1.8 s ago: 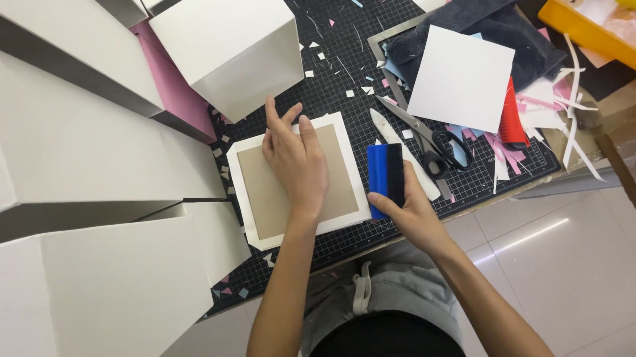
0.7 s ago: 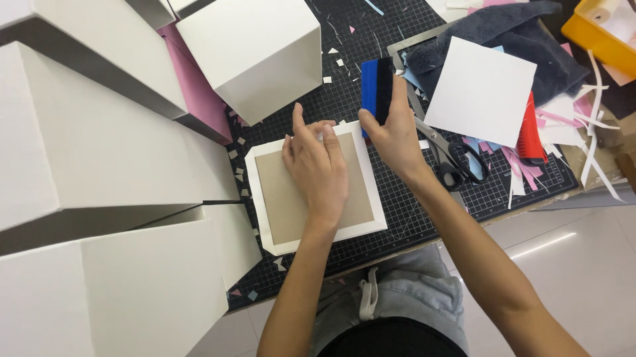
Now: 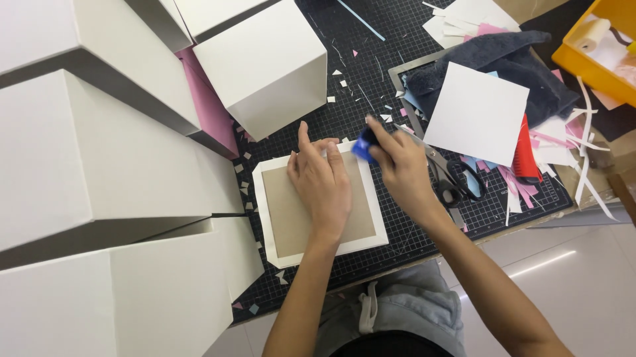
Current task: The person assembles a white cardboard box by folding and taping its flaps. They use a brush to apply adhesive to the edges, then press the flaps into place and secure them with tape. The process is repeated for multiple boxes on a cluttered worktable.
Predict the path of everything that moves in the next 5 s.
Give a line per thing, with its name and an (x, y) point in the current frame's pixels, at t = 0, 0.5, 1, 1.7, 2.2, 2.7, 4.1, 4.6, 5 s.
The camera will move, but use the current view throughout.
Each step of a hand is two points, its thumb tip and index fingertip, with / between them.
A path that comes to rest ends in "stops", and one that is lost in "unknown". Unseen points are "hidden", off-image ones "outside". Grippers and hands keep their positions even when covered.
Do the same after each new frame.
blue squeegee with black felt edge: (367, 145) (360, 125) (369, 138) (365, 130) (364, 129) (379, 209) (394, 244) (415, 241) (390, 244)
right hand: (374, 147)/(370, 119) (359, 130)/(354, 124) (370, 126)/(367, 111) (367, 134)/(362, 114) (369, 131)/(356, 120) (388, 211)/(370, 201) (392, 242)/(401, 238) (415, 238)/(415, 230) (393, 238)/(397, 234)

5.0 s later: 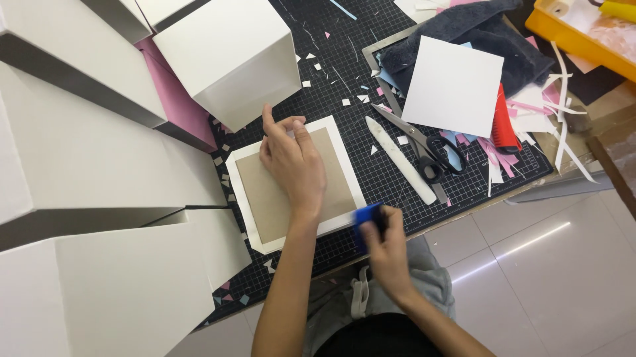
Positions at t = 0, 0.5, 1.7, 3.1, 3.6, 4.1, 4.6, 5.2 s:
blue squeegee with black felt edge: (369, 225) (381, 218) (391, 182) (376, 173) (334, 126) (337, 126) (345, 161) (375, 187)
square cardboard panel with white paper border: (296, 184) (296, 184) (325, 194) (320, 201) (311, 200) (315, 201) (315, 208) (315, 207)
left hand: (295, 123)/(269, 105) (295, 122)/(269, 104) (347, 142)/(341, 127) (333, 137)/(323, 126) (369, 151)/(310, 97) (317, 162)/(268, 108) (298, 138)/(265, 119) (299, 137)/(273, 120)
right hand: (371, 219)/(376, 215) (371, 224)/(381, 217) (389, 140)/(380, 151) (372, 185)/(378, 155) (332, 123)/(327, 113) (335, 137)/(330, 115) (347, 169)/(343, 144) (373, 199)/(371, 175)

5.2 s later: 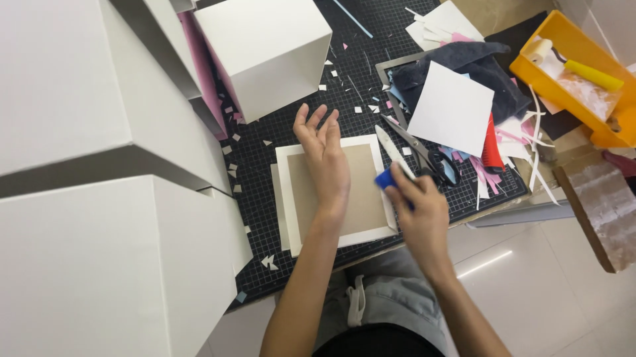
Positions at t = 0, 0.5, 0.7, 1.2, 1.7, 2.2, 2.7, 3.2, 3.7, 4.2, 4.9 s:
blue squeegee with black felt edge: (390, 181) (373, 208) (392, 217) (383, 189) (373, 131) (364, 122) (373, 116) (382, 178) (421, 192) (413, 195) (395, 142)
left hand: (332, 123)/(304, 106) (337, 124)/(315, 105) (356, 136)/(344, 110) (347, 144)/(344, 108) (348, 141)/(343, 105) (340, 149)/(330, 95) (334, 144)/(320, 99) (340, 140)/(332, 100) (344, 136)/(341, 103) (345, 140)/(343, 104) (342, 140)/(341, 99)
right hand: (385, 192)/(387, 169) (376, 217)/(378, 190) (392, 221)/(391, 193) (382, 193)/(380, 172) (371, 141)/(370, 119) (365, 129)/(363, 108) (368, 122)/(371, 97) (380, 196)/(379, 168) (418, 196)/(418, 187) (401, 201)/(409, 186) (385, 152)/(398, 140)

